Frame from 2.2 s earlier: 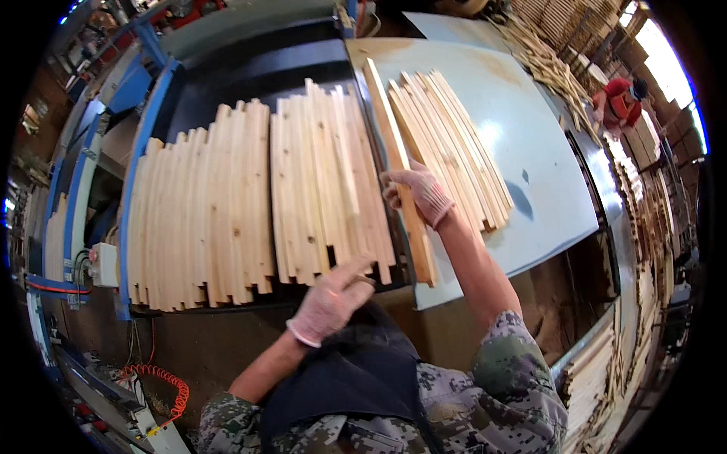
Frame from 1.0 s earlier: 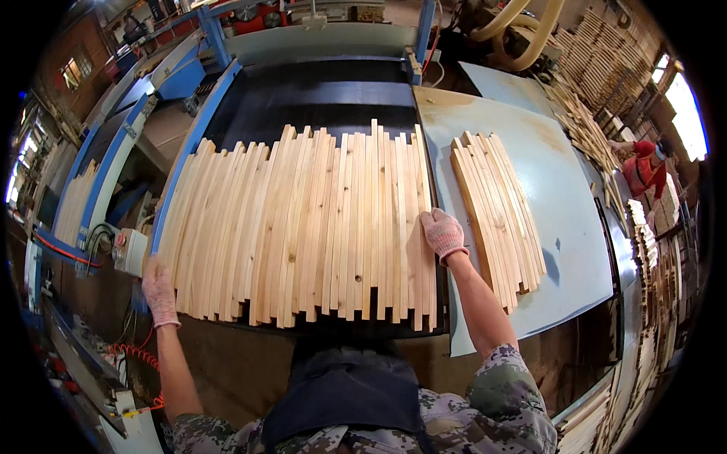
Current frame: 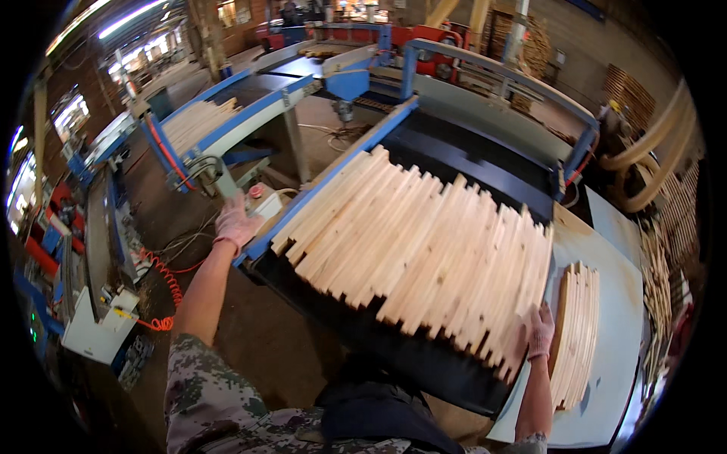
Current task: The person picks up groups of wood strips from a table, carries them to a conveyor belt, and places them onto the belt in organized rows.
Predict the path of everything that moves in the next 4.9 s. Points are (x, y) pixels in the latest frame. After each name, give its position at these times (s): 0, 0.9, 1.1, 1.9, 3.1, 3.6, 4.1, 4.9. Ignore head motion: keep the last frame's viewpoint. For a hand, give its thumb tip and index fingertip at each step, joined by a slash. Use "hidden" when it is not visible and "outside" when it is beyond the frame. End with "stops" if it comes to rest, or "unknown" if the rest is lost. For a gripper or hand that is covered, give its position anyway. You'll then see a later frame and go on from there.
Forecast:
single long wood strip: (536, 301) (544, 210) (544, 210) (544, 210) hidden hidden hidden hidden
left hand: (257, 217)/(236, 191) (357, 307)/(359, 296) (409, 320)/(412, 309) (535, 374)/(540, 352) outside outside unknown
right hand: (535, 309)/(540, 301) (577, 312)/(584, 304) (590, 327)/(604, 324) (581, 350)/(579, 350) outside outside outside unknown

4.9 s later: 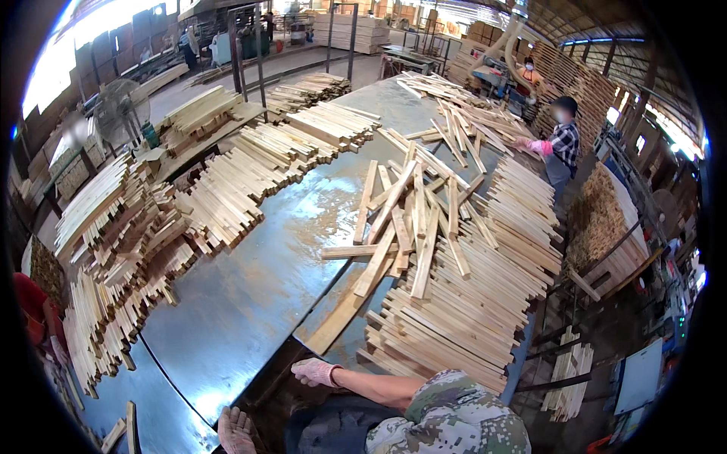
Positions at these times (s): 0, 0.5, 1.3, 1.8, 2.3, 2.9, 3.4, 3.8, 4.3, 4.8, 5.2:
wide batch of long wood strips: (93, 199) (93, 199) (93, 199) (97, 199) (94, 203) (102, 220) (108, 227) (111, 226) (105, 231) (89, 287) (73, 338)
narrow batch of pale wood strips: hidden (112, 215) (112, 215) (109, 214) (99, 223) (106, 246) (114, 255) (120, 258) (117, 265) (135, 319) (137, 320)
left hand: (221, 415)/(227, 406) (129, 334)/(138, 330) (91, 241)/(91, 245) (103, 234)/(96, 238) (92, 247)/(91, 247) (97, 274)/(98, 271) (95, 263)/(99, 264) (107, 263)/(106, 261) (99, 273)/(98, 260) (113, 331)/(102, 323) (99, 345)/(80, 347)
right hand: (291, 368)/(296, 372) (209, 286)/(211, 287) (141, 194)/(151, 199) (130, 201)/(135, 206) (120, 217)/(122, 223) (132, 254)/(134, 253) (146, 233)/(145, 241) (145, 226)/(147, 235) (146, 227)/(147, 234) (151, 259)/(153, 266) (151, 274)/(156, 287)

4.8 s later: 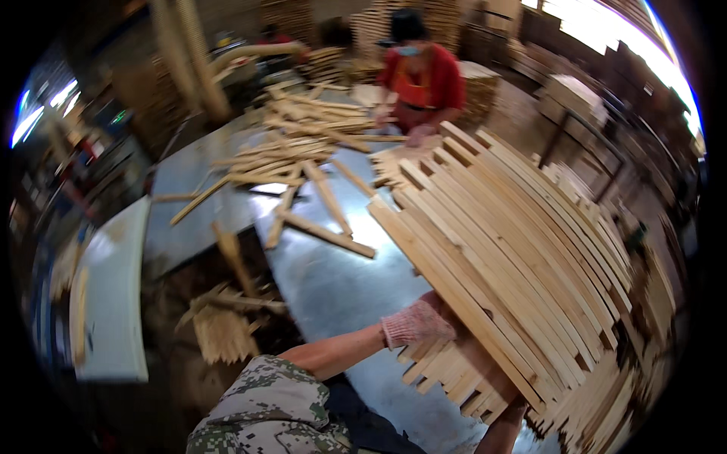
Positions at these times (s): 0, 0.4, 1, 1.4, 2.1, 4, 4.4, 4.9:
wide batch of long wood strips: (505, 261) (445, 314) (135, 397) (102, 383) (85, 317) (82, 319) (76, 315) (73, 314)
narrow batch of pale wood strips: (466, 363) (451, 452) outside (152, 445) (105, 367) (87, 362) stops
left hand: (454, 332)/(464, 298) outside/(422, 415) outside/(161, 441) (115, 417)/(125, 409) (96, 361)/(99, 356) (87, 378)/(82, 364) (81, 364)/(81, 359) (82, 363)/(78, 354)
right hand: (530, 361)/(522, 353) (512, 393)/(498, 384) (245, 422)/(247, 412) (161, 401)/(168, 395) (125, 339)/(133, 337) (130, 345)/(137, 331) (118, 360)/(124, 355) (91, 273)/(100, 264)

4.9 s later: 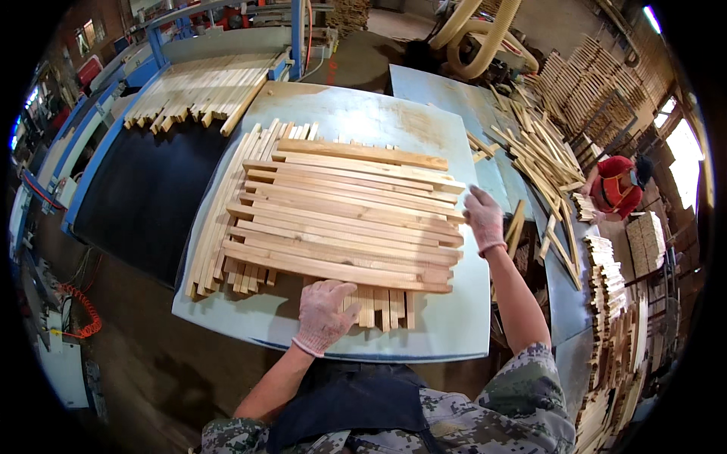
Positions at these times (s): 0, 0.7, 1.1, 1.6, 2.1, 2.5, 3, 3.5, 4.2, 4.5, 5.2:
wide batch of long wood strips: (346, 216) (342, 226) (334, 212) (346, 227) (344, 224) (343, 230) (339, 226) (343, 229) (342, 231) (342, 249) (344, 261)
left hand: (359, 306)/(353, 290) (363, 298)/(354, 289) (360, 292)/(351, 290) (362, 291)/(351, 291) (361, 291)/(351, 289) (360, 293)/(351, 289) (357, 295)/(350, 292) (355, 299)/(348, 294) (373, 309)/(340, 300) (371, 313)/(329, 303) (357, 325)/(305, 313)
right hand: (467, 197)/(467, 189) (380, 154)/(387, 159) (365, 150)/(375, 161) (369, 157)/(379, 163) (370, 159)/(377, 164) (369, 160)/(378, 167) (368, 163)/(376, 169) (365, 163)/(376, 171) (363, 164)/(374, 173) (370, 181)/(384, 189) (370, 199)/(386, 205)

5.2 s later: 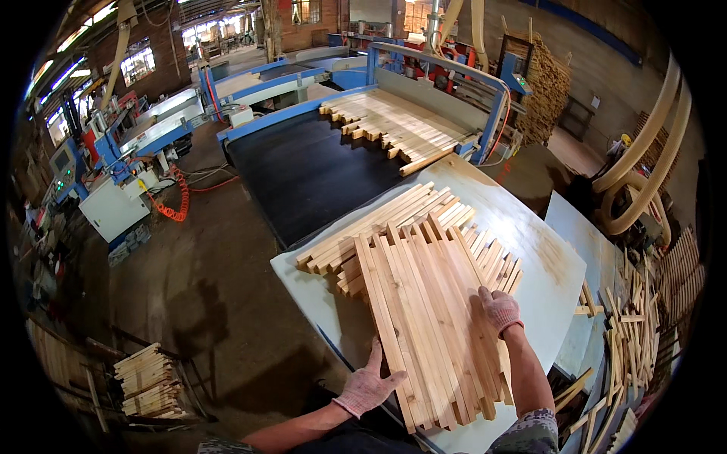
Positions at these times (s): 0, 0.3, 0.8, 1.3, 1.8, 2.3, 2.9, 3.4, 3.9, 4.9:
wide batch of long wood strips: (432, 323) (434, 321) (429, 323) (424, 324) (426, 322) (423, 327) (381, 259) (310, 196) (301, 162) (311, 182)
left hand: (403, 375)/(372, 339) (407, 373)/(374, 338) (403, 371)/(379, 336) (403, 372)/(381, 333) (405, 372)/(383, 337) (410, 384)/(378, 340) (334, 328)/(307, 269) (247, 248)/(234, 198) (245, 191)/(243, 161) (265, 167)/(281, 153)
right hand: (483, 290)/(490, 304) (482, 289)/(491, 303) (480, 289)/(488, 303) (479, 288)/(486, 303) (480, 291)/(488, 304) (474, 298)/(485, 315) (434, 238)/(456, 261) (343, 190)/(357, 209) (318, 148)/(339, 165) (325, 179)/(333, 197)

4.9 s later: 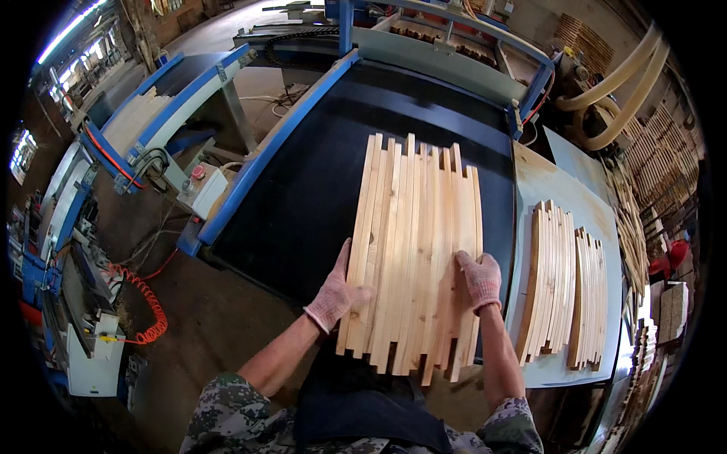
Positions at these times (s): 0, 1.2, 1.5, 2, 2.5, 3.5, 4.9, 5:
small batch of wood strips: (549, 281) (549, 281) (549, 281) (549, 281) (535, 275) (401, 214) hidden hidden
wide batch of long wood strips: (415, 255) (304, 191) (312, 192) (312, 192) (312, 192) (312, 192) hidden hidden
narrow batch of pale wood strips: (588, 297) (588, 297) (588, 297) (588, 297) (573, 296) (460, 260) hidden hidden
left hand: (375, 292)/(354, 238) (331, 250)/(329, 227) (439, 291)/(441, 271) (510, 317)/(505, 287) (510, 313)/(507, 282) (334, 245)/(325, 221) (559, 445)/(554, 443) (555, 453)/(550, 451)
right hand: (458, 254)/(470, 268) (347, 229)/(353, 215) (521, 273)/(518, 261) (599, 308)/(601, 313) (583, 294)/(579, 305) (468, 274)/(474, 278) outside outside

